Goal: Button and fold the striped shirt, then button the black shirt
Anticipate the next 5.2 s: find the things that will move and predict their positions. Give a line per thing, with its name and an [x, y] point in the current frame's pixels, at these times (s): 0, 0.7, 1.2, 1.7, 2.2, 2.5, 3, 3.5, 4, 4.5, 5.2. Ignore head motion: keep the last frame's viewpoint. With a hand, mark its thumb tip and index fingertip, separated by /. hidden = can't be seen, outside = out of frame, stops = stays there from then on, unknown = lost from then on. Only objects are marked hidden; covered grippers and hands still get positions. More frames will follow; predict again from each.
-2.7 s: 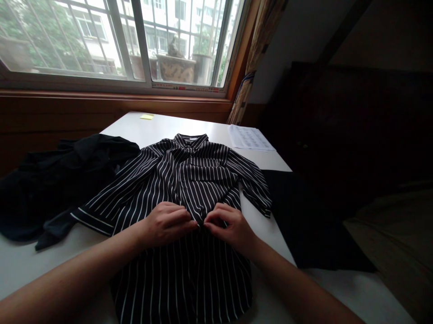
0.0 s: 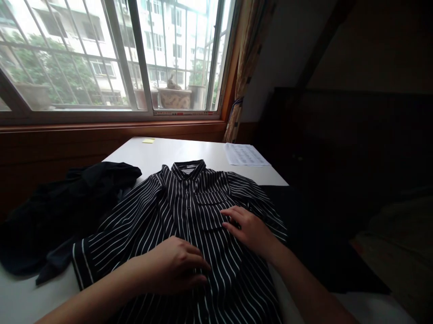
left hand: [205, 281]/[213, 273] [164, 224]/[170, 230] [178, 224]/[187, 216] [179, 226]/[188, 216] [179, 225]/[187, 219] [190, 232]/[203, 224] [191, 227]/[200, 222] [198, 227]/[202, 221] [196, 222]/[200, 222] [197, 219]/[197, 220] [197, 215]/[196, 214]
right hand: [226, 223]/[220, 214] [289, 203]/[284, 194] [262, 187]/[249, 185] [228, 226]/[223, 218] [218, 247]/[215, 246] [206, 237]/[210, 231] [206, 242]/[210, 234] [206, 242]/[209, 232] [206, 241]/[210, 233] [207, 235]/[211, 233] [215, 224]/[213, 226]

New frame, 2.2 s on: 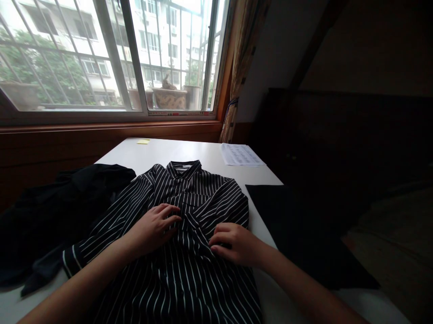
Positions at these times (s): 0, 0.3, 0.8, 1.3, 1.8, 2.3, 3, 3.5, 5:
left hand: [174, 227]/[183, 221] [185, 234]/[198, 226] [186, 229]/[195, 224] [193, 229]/[197, 223] [191, 224]/[195, 223] [193, 221]/[193, 221] [192, 217]/[192, 216] [197, 221]/[194, 220] [200, 227]/[200, 227]
right hand: [214, 249]/[211, 248] [202, 239]/[205, 233] [201, 244]/[205, 236] [202, 245]/[205, 234] [201, 243]/[206, 235] [203, 237]/[206, 235] [210, 226]/[208, 227] [208, 228]/[204, 231] [206, 230]/[206, 230]

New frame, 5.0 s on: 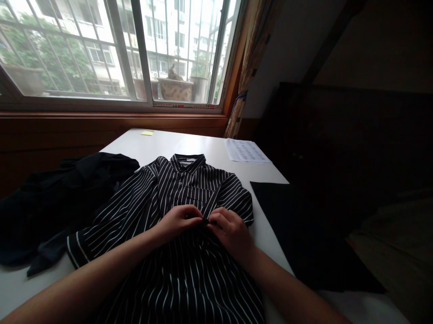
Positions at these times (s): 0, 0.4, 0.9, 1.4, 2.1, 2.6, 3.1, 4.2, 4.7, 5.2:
left hand: [203, 221]/[203, 221] [202, 219]/[202, 219] [202, 221]/[203, 221] [203, 224]/[204, 223] [204, 229]/[207, 228] [203, 230]/[207, 229] [201, 232]/[206, 231] [201, 234]/[206, 232] [200, 229]/[203, 228] [199, 234]/[204, 232]
right hand: [210, 224]/[210, 224] [208, 224]/[206, 227] [210, 223]/[206, 226] [213, 222]/[208, 220] [214, 224]/[210, 225] [214, 225]/[210, 225] [214, 227]/[209, 226] [214, 228]/[209, 229] [214, 235]/[211, 229] [214, 231]/[209, 229]

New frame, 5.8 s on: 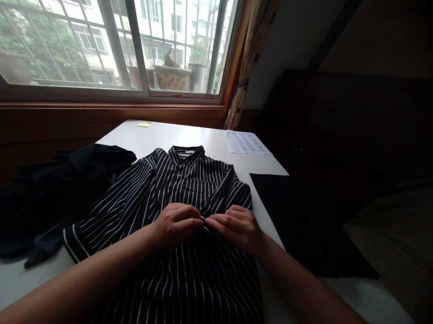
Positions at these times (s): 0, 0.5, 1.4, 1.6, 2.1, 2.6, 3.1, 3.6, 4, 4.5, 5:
left hand: [199, 226]/[201, 224] [202, 231]/[205, 228] [201, 233]/[204, 231] [202, 232]/[204, 232] [201, 227]/[205, 226] [201, 227]/[203, 228] [196, 228]/[202, 224] [196, 214]/[199, 212] [193, 204]/[195, 203] [185, 200]/[189, 198] [182, 201]/[190, 198]
right hand: [216, 226]/[207, 222] [216, 228]/[207, 226] [214, 229]/[210, 226] [214, 229]/[210, 226] [215, 230]/[210, 226] [209, 235]/[209, 227] [214, 226]/[210, 223] [212, 228]/[211, 227] [202, 235]/[212, 227] [215, 229]/[214, 226] [218, 227]/[215, 227]

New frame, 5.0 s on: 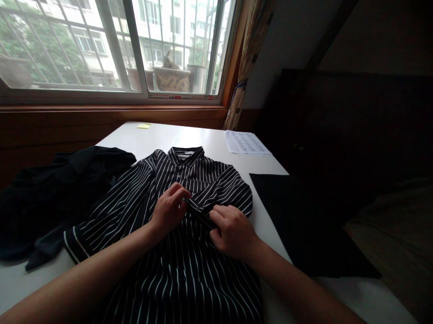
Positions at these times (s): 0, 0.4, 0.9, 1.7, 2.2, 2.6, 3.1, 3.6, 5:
black shirt with white stripes: [183, 226] [184, 226] [184, 225] [185, 224] [188, 222] [188, 222] [188, 222] hidden [194, 222]
left hand: [182, 202]/[189, 199] [185, 201]/[192, 202] [184, 200]/[191, 201] [191, 204]/[194, 199] [195, 218]/[203, 221] [196, 223]/[202, 229] [152, 185]/[157, 181] unknown
right hand: [217, 228]/[215, 228] [217, 229]/[214, 229] [201, 246]/[198, 219] [287, 179]/[288, 179] [239, 198]/[236, 194] [221, 206]/[225, 212] [234, 203]/[238, 206] [213, 219]/[215, 226] [223, 211]/[216, 200]

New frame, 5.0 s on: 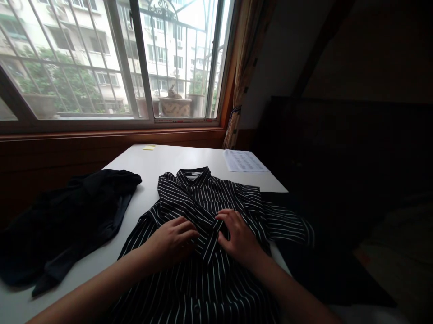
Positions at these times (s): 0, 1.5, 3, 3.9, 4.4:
left hand: [194, 246]/[201, 241] [191, 231]/[192, 230] [191, 240]/[196, 239] [195, 245]/[196, 243] [196, 242]/[195, 241]
right hand: [224, 231]/[217, 219] [220, 242]/[210, 237] [207, 242]/[204, 238] [206, 245]/[202, 240] [206, 247]/[203, 243]

